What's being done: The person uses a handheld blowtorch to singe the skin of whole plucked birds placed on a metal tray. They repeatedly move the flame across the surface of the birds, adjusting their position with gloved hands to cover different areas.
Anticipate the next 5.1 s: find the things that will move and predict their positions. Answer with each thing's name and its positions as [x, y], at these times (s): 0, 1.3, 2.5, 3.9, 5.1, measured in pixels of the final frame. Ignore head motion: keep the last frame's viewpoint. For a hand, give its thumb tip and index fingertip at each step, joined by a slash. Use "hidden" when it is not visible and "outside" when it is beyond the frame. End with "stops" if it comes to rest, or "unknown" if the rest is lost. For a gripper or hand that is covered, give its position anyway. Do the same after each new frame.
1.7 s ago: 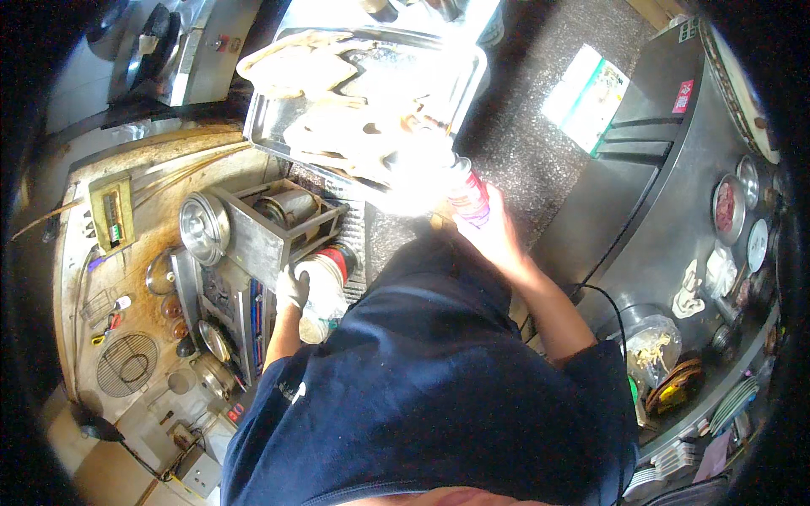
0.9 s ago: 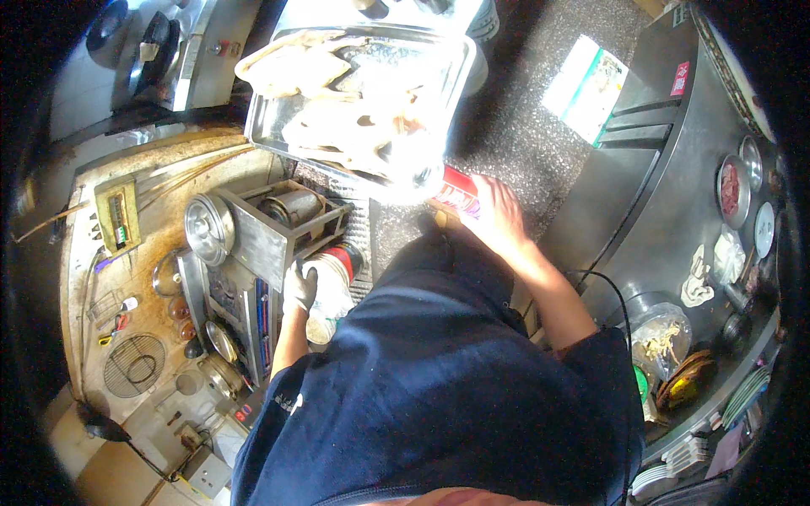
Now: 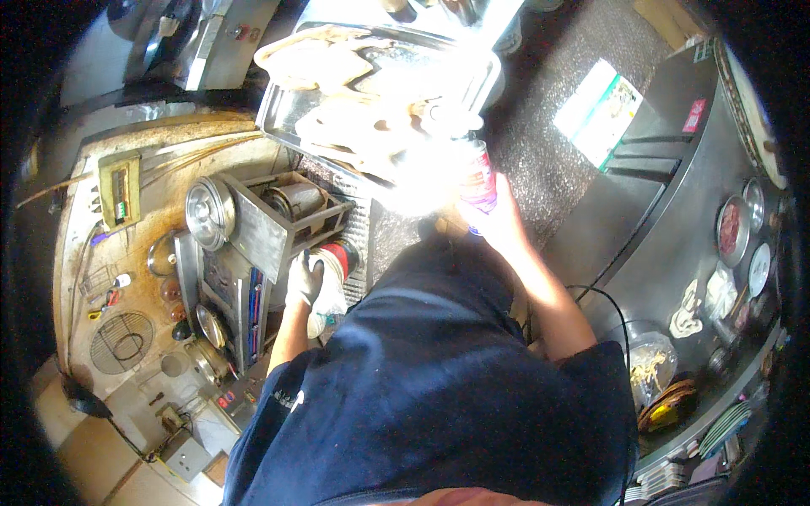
blowtorch with red and blue gas canister: [473, 171] [457, 111] [440, 101] [425, 150] [397, 229]
left hand: [320, 262]/[306, 250] [334, 278]/[321, 270] [335, 284]/[323, 275] [347, 300]/[336, 296] [341, 280]/[334, 277]
right hand: [455, 204]/[478, 177] [455, 137]/[457, 119] [438, 120]/[440, 110] [434, 195]/[444, 156] [429, 260]/[418, 221]

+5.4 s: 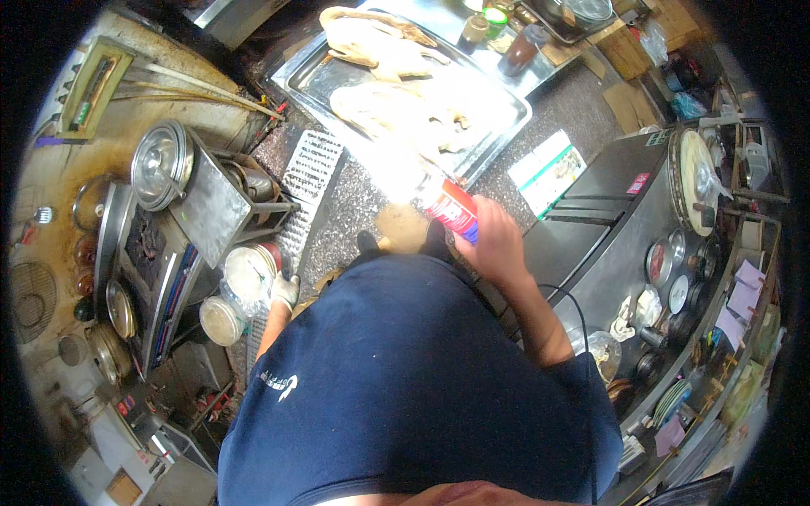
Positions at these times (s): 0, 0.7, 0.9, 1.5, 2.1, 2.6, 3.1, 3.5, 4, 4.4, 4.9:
blowtorch with red and blue gas canister: [445, 204] [494, 190] [503, 197] [500, 214] [512, 204] [496, 188] [478, 152] [452, 136] [394, 122] [403, 70] [397, 19]
left hand: [297, 276]/[290, 272] [293, 274]/[287, 271] [292, 271]/[288, 268] [289, 269]/[282, 265] [290, 272]/[283, 269] [289, 270]/[281, 267] [304, 274]/[296, 271] [290, 258]/[285, 258] [295, 208]/[291, 207] stops
right hand: [459, 232]/[475, 196] [482, 226]/[504, 200] [491, 232]/[510, 209] [490, 254]/[507, 228] [494, 237]/[512, 219] [483, 220]/[498, 202] [470, 184]/[484, 164] [440, 169]/[459, 149] [377, 154]/[416, 117] [399, 96]/[427, 78] [404, 32]/[426, 25]

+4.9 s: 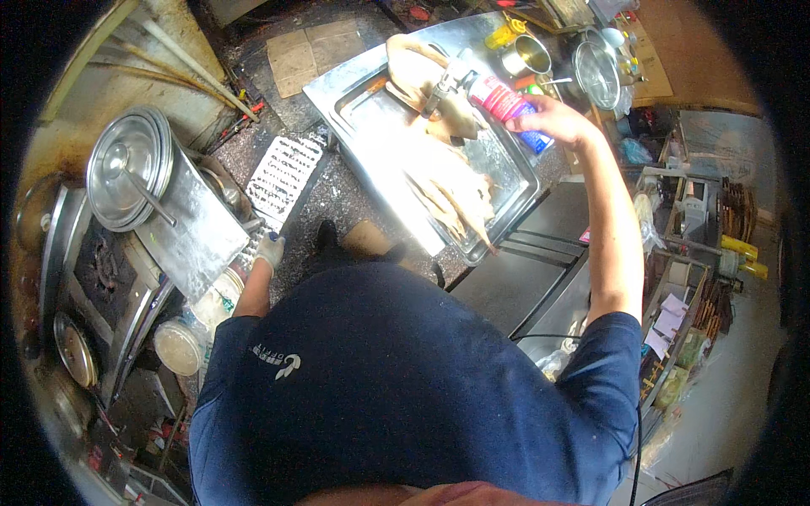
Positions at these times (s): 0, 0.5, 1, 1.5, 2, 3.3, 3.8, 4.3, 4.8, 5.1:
blowtorch with red and blue gas canister: [494, 96] [509, 139] [508, 132] [492, 135] [461, 190] [474, 238] [509, 258] [491, 271] [488, 266] [491, 227]
left hand: [282, 237]/[272, 237] [274, 258]/[265, 259] [280, 242]/[270, 241] [267, 263]/[254, 262] [277, 250]/[264, 248] [261, 244]/[253, 244] [277, 243]/[264, 235] [272, 241]/[284, 233] [279, 255]/[269, 246] [287, 221]/[283, 217]
right hand: [510, 126]/[508, 108] [515, 167]/[513, 152] [512, 156]/[513, 144] [500, 165]/[499, 150] [467, 233]/[486, 197] [465, 274]/[495, 249] [493, 279]/[509, 264] [483, 302]/[505, 277] [473, 294]/[497, 274] [472, 254]/[492, 241]

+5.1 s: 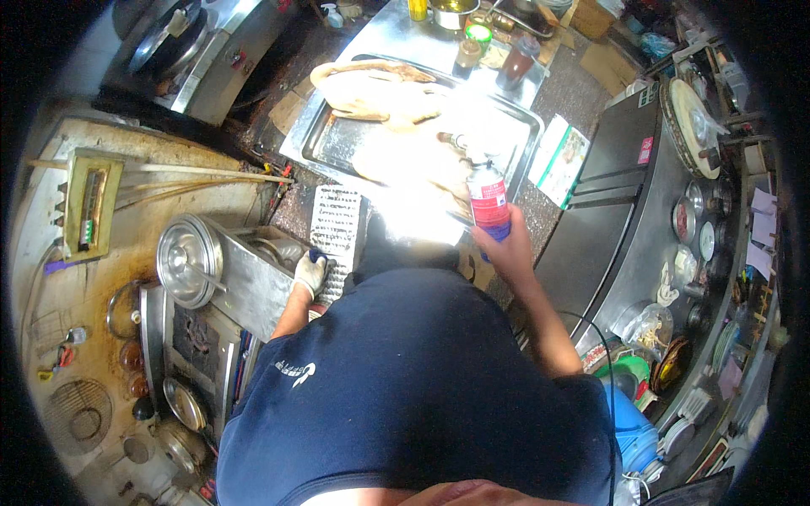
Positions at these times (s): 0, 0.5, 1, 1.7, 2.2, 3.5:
blowtorch with red and blue gas canister: [486, 192] [434, 137] [452, 149] [474, 159] [480, 154] [444, 154]
whole plucked bird: [380, 95] [380, 96] [388, 109] [390, 109] [394, 110] [377, 110]
left hand: [324, 259]/[322, 257] [324, 98]/[317, 87] [331, 100]/[323, 96] [343, 106]/[344, 98] [351, 111]/[350, 100] [299, 249]/[290, 235]
right hand: [473, 229]/[497, 206] [413, 163]/[440, 150] [431, 177]/[459, 163] [452, 185]/[475, 175] [453, 182]/[476, 173] [434, 183]/[454, 164]

